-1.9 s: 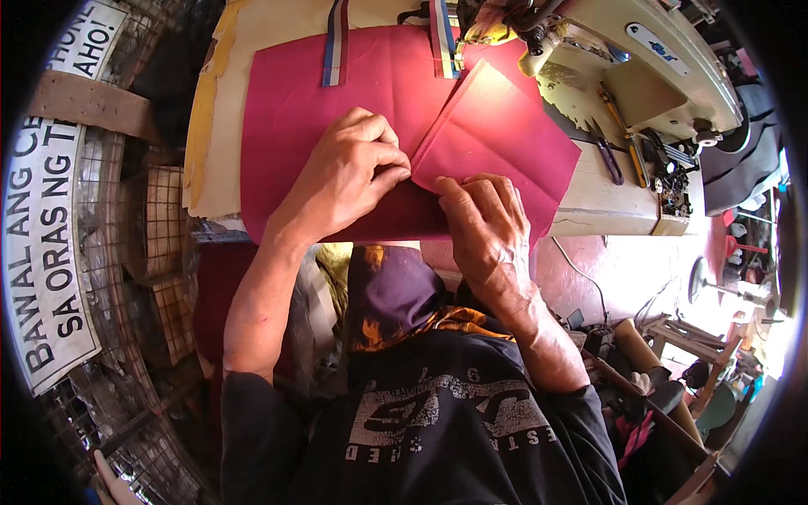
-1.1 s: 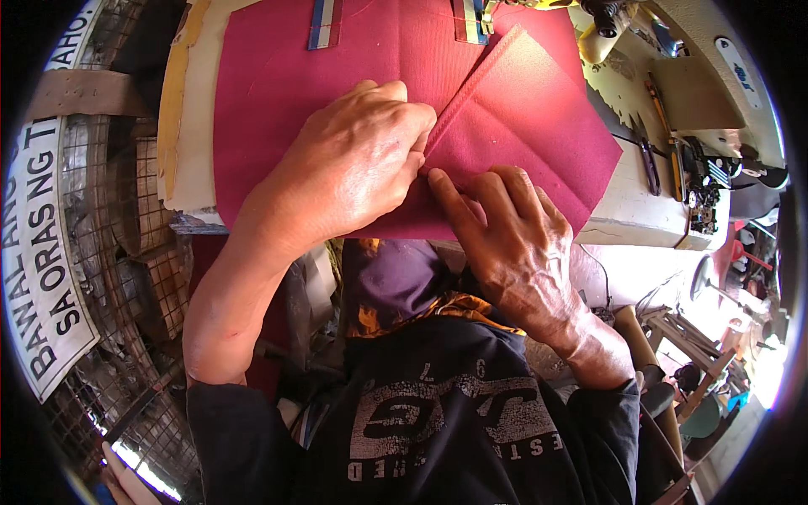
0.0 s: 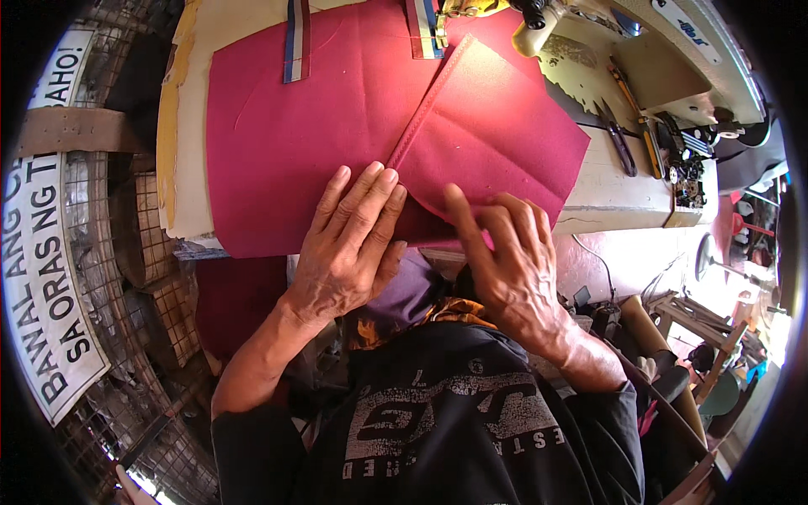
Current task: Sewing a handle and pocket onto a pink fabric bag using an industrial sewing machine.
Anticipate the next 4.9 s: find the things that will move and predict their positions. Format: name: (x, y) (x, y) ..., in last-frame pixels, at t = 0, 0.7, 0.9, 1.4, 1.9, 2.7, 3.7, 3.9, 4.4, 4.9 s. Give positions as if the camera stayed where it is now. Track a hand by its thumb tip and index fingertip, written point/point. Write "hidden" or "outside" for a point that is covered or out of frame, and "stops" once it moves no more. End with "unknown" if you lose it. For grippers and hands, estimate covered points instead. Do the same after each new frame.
small pink fabric pocket piece: (487, 133) (510, 112) (510, 113) (509, 115) stops
left hand: (397, 236)/(399, 190) (480, 238)/(443, 174) (487, 232)/(444, 173) (494, 243)/(465, 174) (515, 253)/(472, 177) (508, 260)/(508, 181) (495, 259)/(525, 179) (495, 257)/(523, 180) (489, 244)/(516, 178) (481, 255)/(494, 181)
right hand: (476, 251)/(459, 186) (552, 227)/(546, 189) (535, 210)/(539, 187) (524, 190)/(527, 181) (521, 192)/(533, 180) (525, 193)/(542, 177) (555, 199)/(588, 188) (556, 202)/(581, 192) (521, 238)/(531, 196) (507, 238)/(518, 199)

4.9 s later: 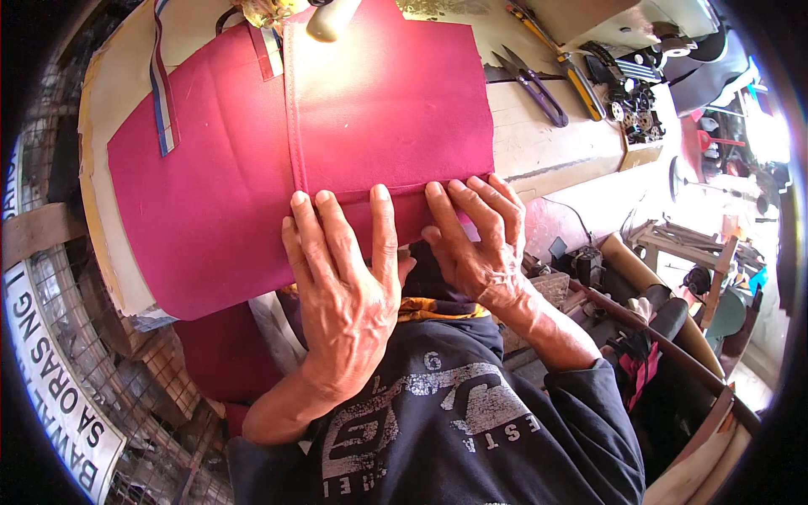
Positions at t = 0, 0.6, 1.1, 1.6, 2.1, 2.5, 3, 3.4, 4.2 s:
small pink fabric pocket piece: (389, 106) (388, 105) (395, 104) (251, 248) (258, 212) (254, 212) (255, 215) (261, 215) (254, 211)
left hand: (405, 259)/(386, 184) (349, 219)/(347, 181) (345, 200)/(342, 178) (257, 96)/(261, 74) (300, 92)/(291, 71) (303, 87)/(286, 82) (308, 97)/(291, 92) (306, 100)/(293, 98) (297, 144)/(298, 109)
right hand: (431, 233)/(425, 192) (445, 200)/(441, 180) (457, 200)/(442, 164) (350, 220)/(317, 189) (354, 213)/(341, 167) (355, 224)/(339, 178) (354, 227)/(335, 188) (334, 178)/(321, 121) (337, 180)/(323, 124)

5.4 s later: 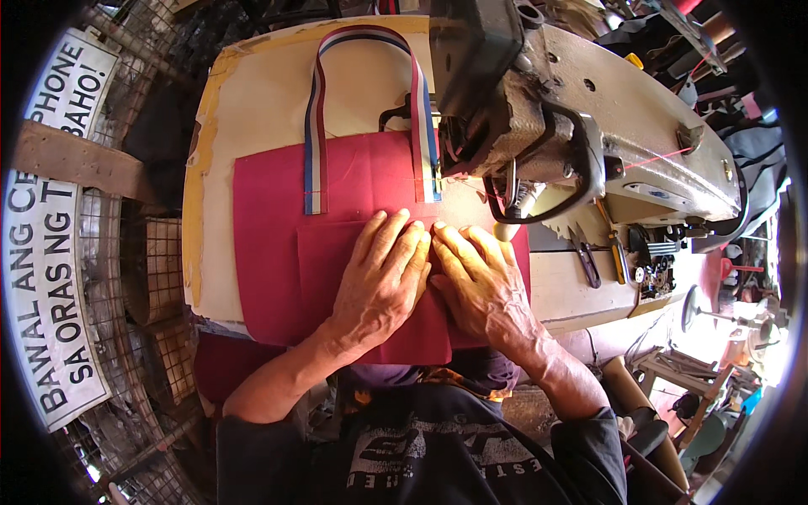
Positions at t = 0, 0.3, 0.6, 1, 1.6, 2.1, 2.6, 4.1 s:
large pink bag panel with striped handle: (379, 242) (379, 242) (379, 242) (382, 238) (381, 219) (381, 219) (387, 221) (389, 217)
small pink fabric pocket piece: (372, 288) (371, 287) (369, 288) (370, 287) (370, 258) (372, 252) (375, 255) (374, 244)
left hand: (422, 268)/(427, 234) (426, 271)/(430, 231) (427, 275)/(429, 231) (427, 277)/(430, 231) (428, 254)/(431, 205) (429, 249)/(431, 199) (427, 238)/(430, 190) (424, 225)/(431, 177)
right hand: (440, 282)/(440, 240) (444, 279)/(441, 235) (453, 277)/(442, 241) (453, 278)/(443, 240) (456, 255)/(446, 213) (457, 246)/(446, 207) (467, 192)/(473, 191) (635, 259)/(660, 241)

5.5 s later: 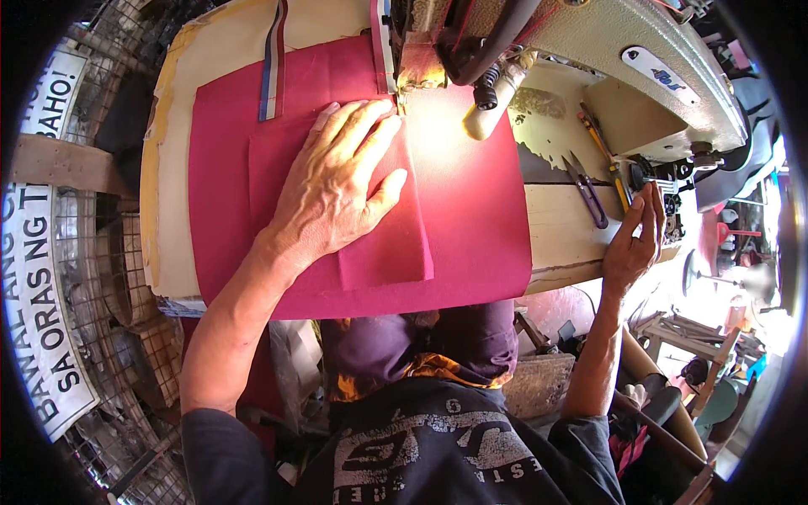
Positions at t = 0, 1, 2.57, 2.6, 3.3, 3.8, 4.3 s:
large pink bag panel with striped handle: (356, 174) (354, 173) (351, 178) (349, 178) (333, 182) (336, 183) (335, 192)
left hand: (389, 172)/(398, 117) (391, 175)/(398, 119) (379, 150)/(399, 110) (379, 151)/(398, 111) (400, 155)/(405, 121) (406, 167)/(414, 115) (302, 181)/(304, 149)
right hand: (638, 201)/(648, 183) (638, 203)/(651, 183) (444, 237)/(408, 205) (444, 240)/(408, 207) (434, 246)/(420, 214) (428, 295)/(435, 243) (455, 272)/(436, 241)

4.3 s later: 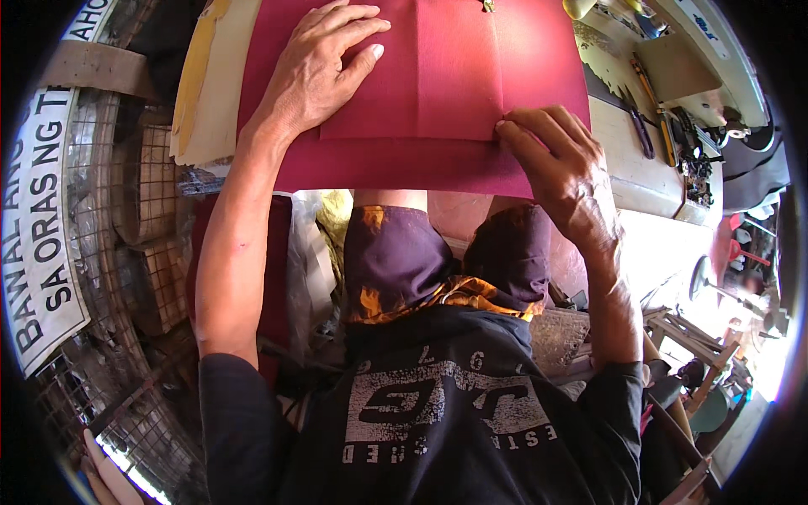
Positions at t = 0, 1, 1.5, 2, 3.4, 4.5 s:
large pink bag panel with striped handle: (414, 63) (426, 60) (438, 52) (432, 52) (436, 40) (417, 27)
small pink fabric pocket piece: (410, 66) (414, 71) (412, 66) (411, 65) (415, 29) (413, 9)
left hand: (376, 54)/(382, 28) (489, 58)/(499, 29) (476, 70)/(484, 30) (475, 70)/(485, 27) (464, 75)/(485, 41) (470, 47)/(481, 25)
right hand: (525, 160)/(510, 125) (502, 173)/(506, 142) (490, 191)/(496, 142) (487, 187)/(494, 135) (491, 152)/(501, 101) (492, 92)/(499, 62)

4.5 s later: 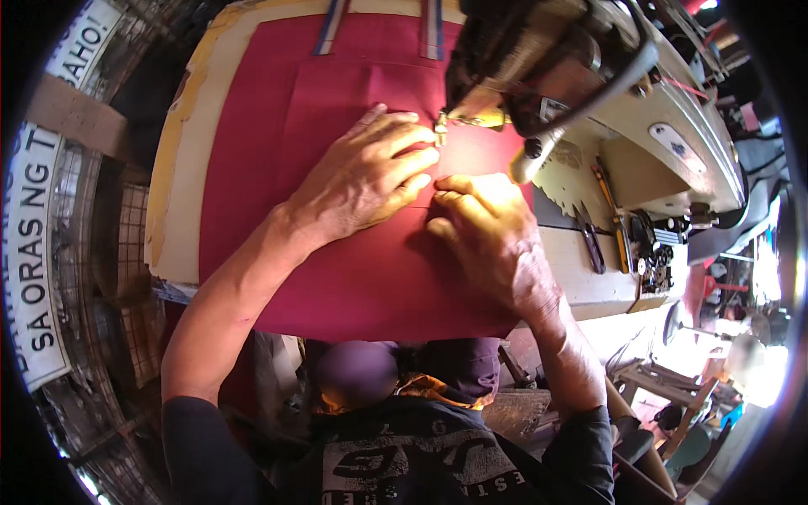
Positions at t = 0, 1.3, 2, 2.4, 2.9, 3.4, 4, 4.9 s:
small pink fabric pocket piece: (364, 136) (363, 130) (361, 125) (361, 125) (360, 119) (363, 120) (360, 123) (353, 104)
left hand: (420, 176)/(432, 151) (398, 201)/(404, 178) (375, 205)/(394, 181) (376, 194)/(392, 176) (384, 193)/(412, 178) (378, 198)/(435, 183) (373, 194)/(418, 181) (379, 173)/(408, 159)
right hand: (436, 231)/(445, 199) (448, 220)/(448, 191) (442, 207)/(446, 189) (453, 206)/(448, 186) (459, 205)/(438, 188) (488, 205)/(464, 179) (459, 226)/(441, 192) (543, 257)/(522, 217)

